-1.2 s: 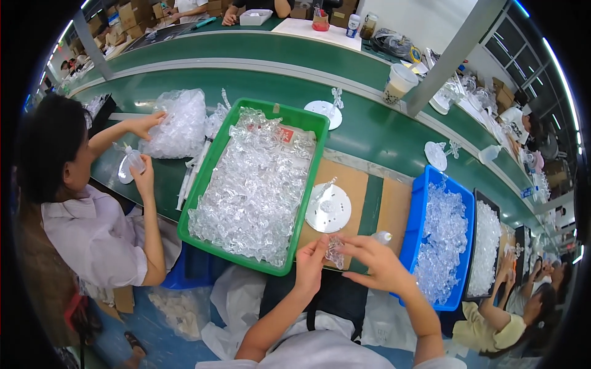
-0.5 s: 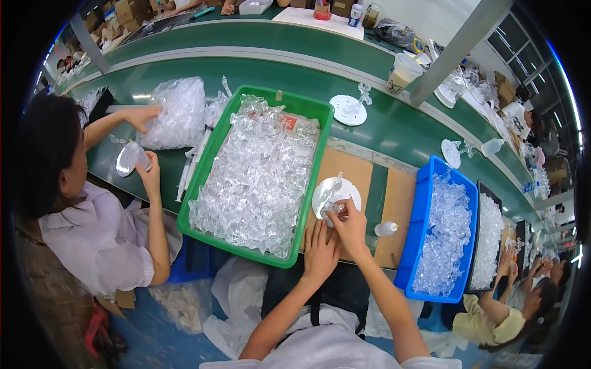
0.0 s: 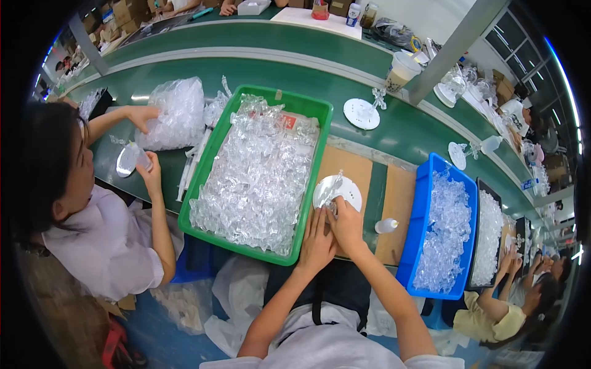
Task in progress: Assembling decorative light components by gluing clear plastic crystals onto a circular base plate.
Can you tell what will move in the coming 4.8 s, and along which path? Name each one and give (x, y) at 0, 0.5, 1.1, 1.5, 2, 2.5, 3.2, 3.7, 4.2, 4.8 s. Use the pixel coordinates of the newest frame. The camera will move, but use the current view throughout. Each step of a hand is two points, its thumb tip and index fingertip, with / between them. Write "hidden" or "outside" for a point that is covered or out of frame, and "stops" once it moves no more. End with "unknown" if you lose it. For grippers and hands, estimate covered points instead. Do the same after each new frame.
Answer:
white round base with clear cross: (363, 113) (389, 119) (375, 170) stops
small clear bluish crystal: hidden hidden (441, 195) (451, 218) (441, 215) (352, 212) (346, 211) (341, 210) stops
small glue squeeze bottle: (386, 226) (386, 226) (386, 226) (386, 226) (386, 226) (386, 226) (386, 226) (365, 234) (354, 238) (356, 236)
left hand: (336, 238)/(333, 217) (334, 239)/(333, 220) (323, 235)/(325, 217) (325, 235)/(327, 217) (329, 235)/(332, 217) (331, 235)/(330, 218) (333, 224)/(333, 209) (325, 222)/(329, 208) (325, 224)/(328, 210) unknown
right hand: (327, 210)/(335, 205) (392, 112)/(402, 109) (435, 201)/(438, 191) (443, 223)/(451, 212) (437, 218)/(444, 215) (348, 214)/(356, 212) (344, 218)/(354, 208) (359, 238)/(370, 225) (351, 246)/(356, 231) (351, 242)/(358, 230)

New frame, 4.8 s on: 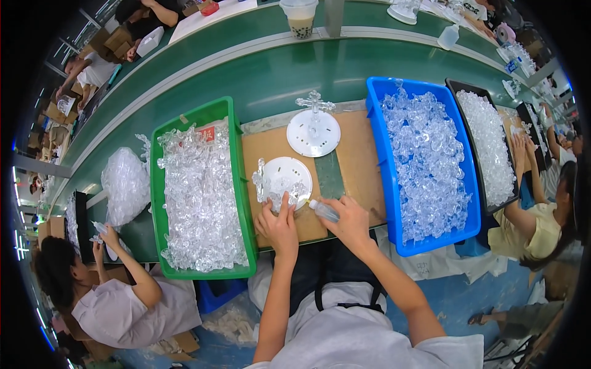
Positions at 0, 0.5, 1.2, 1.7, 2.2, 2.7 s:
small glue squeeze bottle: (324, 210) (327, 208) (306, 223) (302, 222) (342, 184) (341, 177)
right hand: (323, 217)/(325, 202) (326, 214)/(329, 199) (305, 229)/(308, 214) (300, 228)/(303, 213) (332, 190)/(348, 174) (344, 198)/(342, 174)

